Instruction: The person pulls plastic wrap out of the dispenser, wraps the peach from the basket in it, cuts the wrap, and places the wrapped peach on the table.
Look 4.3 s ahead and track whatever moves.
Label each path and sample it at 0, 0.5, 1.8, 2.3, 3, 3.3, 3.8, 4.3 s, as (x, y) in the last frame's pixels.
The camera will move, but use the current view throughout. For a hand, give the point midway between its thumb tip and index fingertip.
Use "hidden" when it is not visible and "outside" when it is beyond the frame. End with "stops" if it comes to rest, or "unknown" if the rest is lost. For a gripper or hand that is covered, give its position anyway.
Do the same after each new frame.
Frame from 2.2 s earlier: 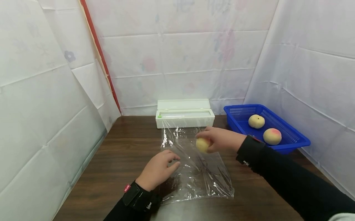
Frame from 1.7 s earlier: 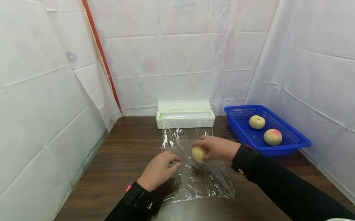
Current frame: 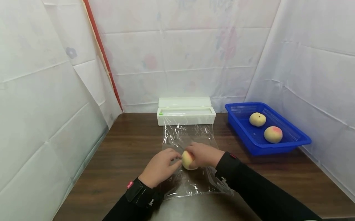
right hand: (184, 162) (182, 160) (182, 162) (182, 162) (183, 168) (183, 166) (187, 158) (213, 166)

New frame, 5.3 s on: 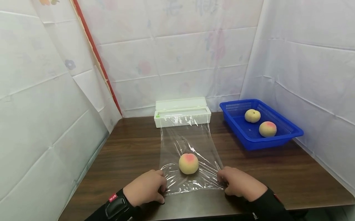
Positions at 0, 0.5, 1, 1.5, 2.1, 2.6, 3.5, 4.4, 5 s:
clear plastic wrap sheet: (189, 158) (189, 156) (188, 152) (188, 150) (188, 150) (188, 150) (187, 144) stops
left hand: (157, 201) (156, 194) (154, 176) (157, 165) (157, 167) (156, 166) (180, 169) (181, 160) (180, 165)
right hand: (221, 189) (221, 186) (218, 169) (215, 160) (213, 161) (217, 158) (188, 163) stops

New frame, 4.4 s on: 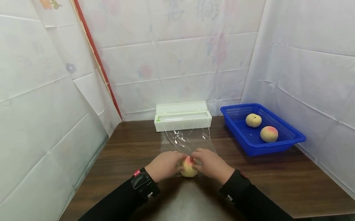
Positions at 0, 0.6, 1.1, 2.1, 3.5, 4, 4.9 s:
yellow-pink peach: (189, 166) (189, 166) (189, 166) (189, 159) (189, 157) (190, 155) (188, 153)
clear plastic wrap sheet: (187, 148) (188, 148) (188, 147) (188, 147) (188, 148) (187, 142) (187, 141)
left hand: (181, 165) (180, 170) (180, 168) (182, 160) (179, 145) (185, 161) (184, 150)
right hand: (188, 166) (188, 168) (188, 166) (186, 156) (194, 142) (187, 158) (184, 150)

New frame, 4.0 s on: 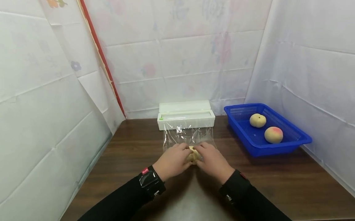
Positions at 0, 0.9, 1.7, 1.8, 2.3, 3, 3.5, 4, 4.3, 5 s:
yellow-pink peach: (192, 155) (191, 152) (191, 148) (191, 148) (190, 146) (190, 145) (191, 144) (192, 143) (190, 141) (188, 140)
clear plastic wrap sheet: (190, 141) (190, 140) (190, 138) (190, 138) (189, 136) (189, 133) stops
left hand: (187, 160) (186, 149) (185, 144) (185, 143) (185, 139) (184, 138) (184, 136) (185, 141) (184, 138) (184, 132)
right hand: (189, 157) (187, 149) (189, 145) (189, 143) (189, 141) (188, 138) (188, 138) (190, 137) (188, 136) (183, 137)

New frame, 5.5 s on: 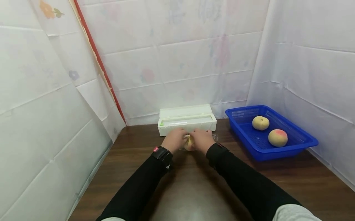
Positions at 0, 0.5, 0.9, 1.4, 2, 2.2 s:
yellow-pink peach: (189, 142) (192, 140) (191, 138) (189, 134) stops
left hand: (185, 138) (186, 140) (186, 140) (185, 133) (176, 141) (176, 142)
right hand: (186, 142) (187, 141) (187, 138) (185, 136) (189, 135) (189, 135)

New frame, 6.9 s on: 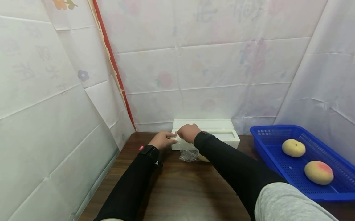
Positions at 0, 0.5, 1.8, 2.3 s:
right hand: (178, 138) (179, 139) (186, 137) (190, 136)

